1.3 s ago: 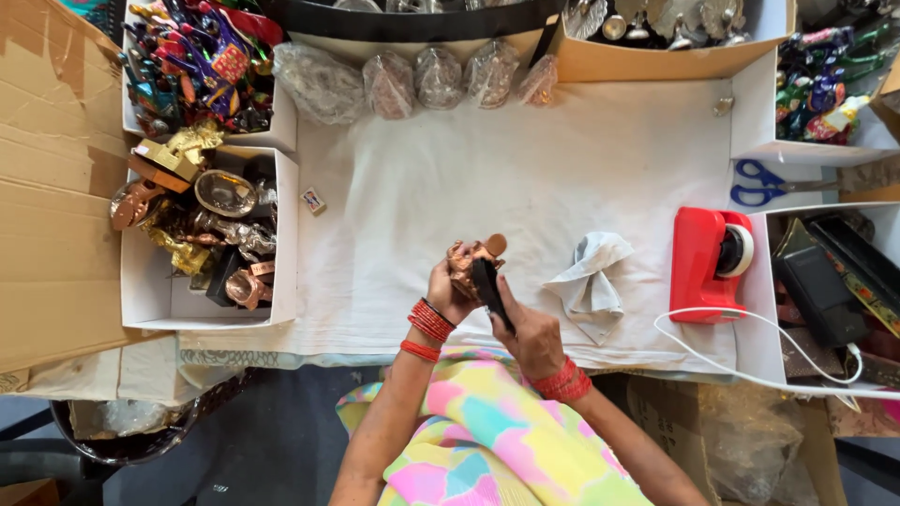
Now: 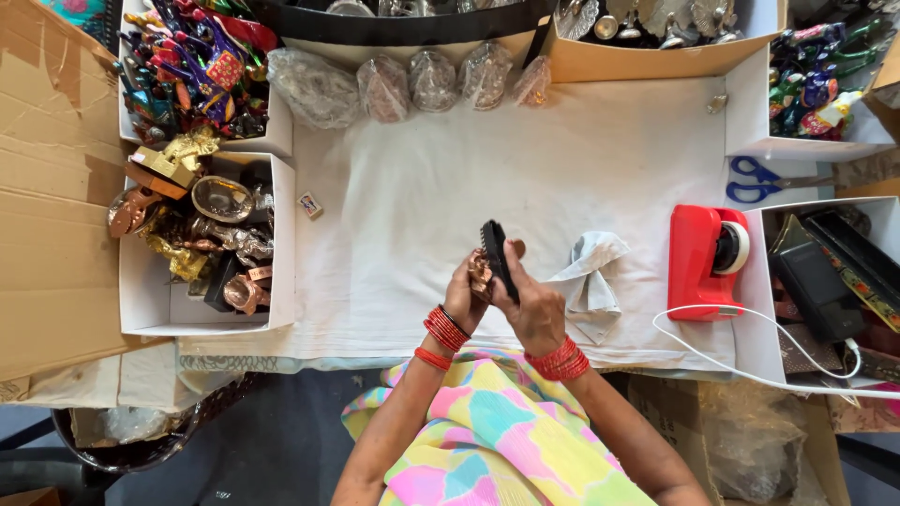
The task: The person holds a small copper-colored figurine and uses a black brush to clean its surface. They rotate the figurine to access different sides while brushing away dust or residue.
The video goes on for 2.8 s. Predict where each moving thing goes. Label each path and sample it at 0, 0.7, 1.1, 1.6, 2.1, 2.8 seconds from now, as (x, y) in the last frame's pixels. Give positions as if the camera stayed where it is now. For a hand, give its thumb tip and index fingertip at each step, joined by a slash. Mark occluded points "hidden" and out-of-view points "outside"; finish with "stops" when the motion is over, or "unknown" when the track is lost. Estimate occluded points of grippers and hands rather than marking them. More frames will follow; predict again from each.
small copper figurine: (481, 273) (487, 282) (477, 279) (467, 267) stops
black brush: (499, 259) (504, 241) (500, 261) (503, 273) (498, 279) (530, 265)
left hand: (473, 252)/(498, 250) (476, 255)/(496, 265) (465, 253)/(483, 255) (438, 234)/(470, 241) stops
right hand: (495, 283)/(510, 239) (500, 263)/(513, 221) (501, 285)/(512, 243) (506, 298)/(516, 259) (506, 301)/(513, 265) (531, 290)/(539, 257)

